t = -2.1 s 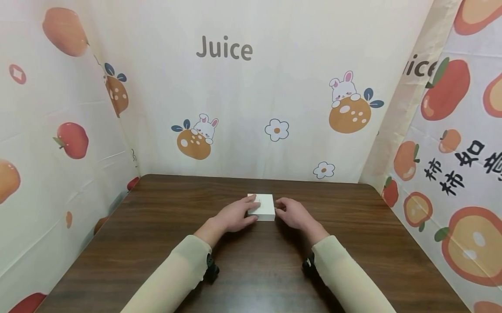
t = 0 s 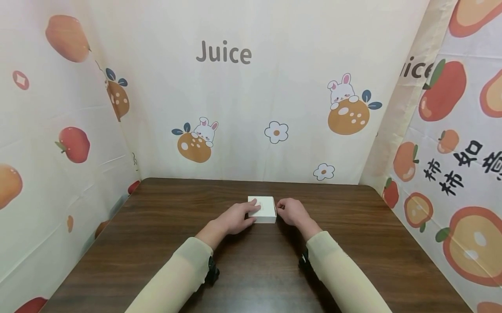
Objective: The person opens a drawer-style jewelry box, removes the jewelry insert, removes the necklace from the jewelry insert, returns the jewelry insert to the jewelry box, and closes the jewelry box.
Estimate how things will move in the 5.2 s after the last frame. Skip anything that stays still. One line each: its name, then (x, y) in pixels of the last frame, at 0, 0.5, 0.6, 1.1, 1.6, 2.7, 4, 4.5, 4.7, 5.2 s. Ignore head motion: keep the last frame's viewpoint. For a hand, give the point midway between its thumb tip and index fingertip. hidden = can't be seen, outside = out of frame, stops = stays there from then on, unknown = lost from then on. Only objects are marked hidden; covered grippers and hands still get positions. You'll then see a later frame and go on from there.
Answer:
right hand: (278, 212) (280, 212) (280, 212) (281, 212) (283, 213) (285, 214) (289, 214) stops

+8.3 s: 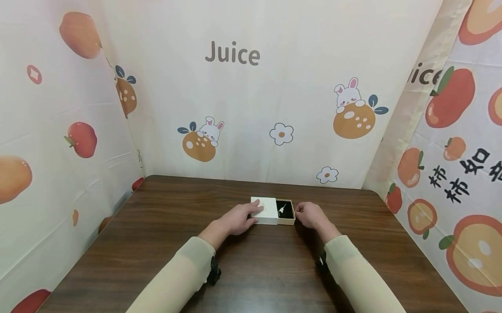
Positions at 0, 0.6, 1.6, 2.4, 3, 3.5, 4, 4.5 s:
right hand: (297, 216) (300, 216) (300, 217) (303, 215) (295, 208) (293, 211) (294, 207) (293, 202)

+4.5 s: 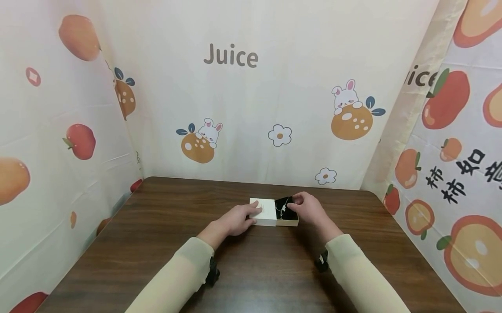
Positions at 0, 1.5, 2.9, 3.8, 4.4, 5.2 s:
black jewelry insert: (286, 209) (291, 195) (275, 183) stops
silver necklace: (284, 208) (291, 195) (275, 185) stops
right hand: (292, 203) (302, 195) (287, 185) (283, 186) stops

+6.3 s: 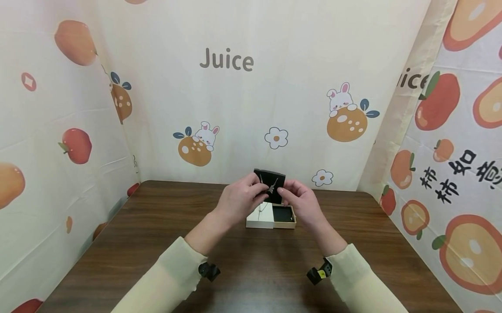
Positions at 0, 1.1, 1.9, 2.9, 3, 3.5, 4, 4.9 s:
black jewelry insert: (270, 186) (268, 190) (267, 192) (268, 194) stops
silver necklace: (269, 189) (267, 181) (264, 172) (247, 151) (244, 150) (235, 143) (224, 139) (215, 158)
left hand: (268, 195) (263, 185) (261, 170) (238, 144) (234, 140) (221, 131) (219, 132) (211, 150)

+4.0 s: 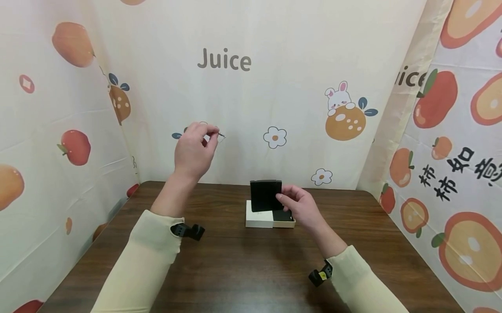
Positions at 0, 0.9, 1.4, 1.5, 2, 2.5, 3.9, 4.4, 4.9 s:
silver necklace: (221, 139) (213, 158) (203, 165) (202, 166) (191, 181) (187, 218) stops
left hand: (217, 132) (209, 150) (199, 159) (197, 161) (185, 174) (189, 187) (195, 215) (226, 211) (255, 218)

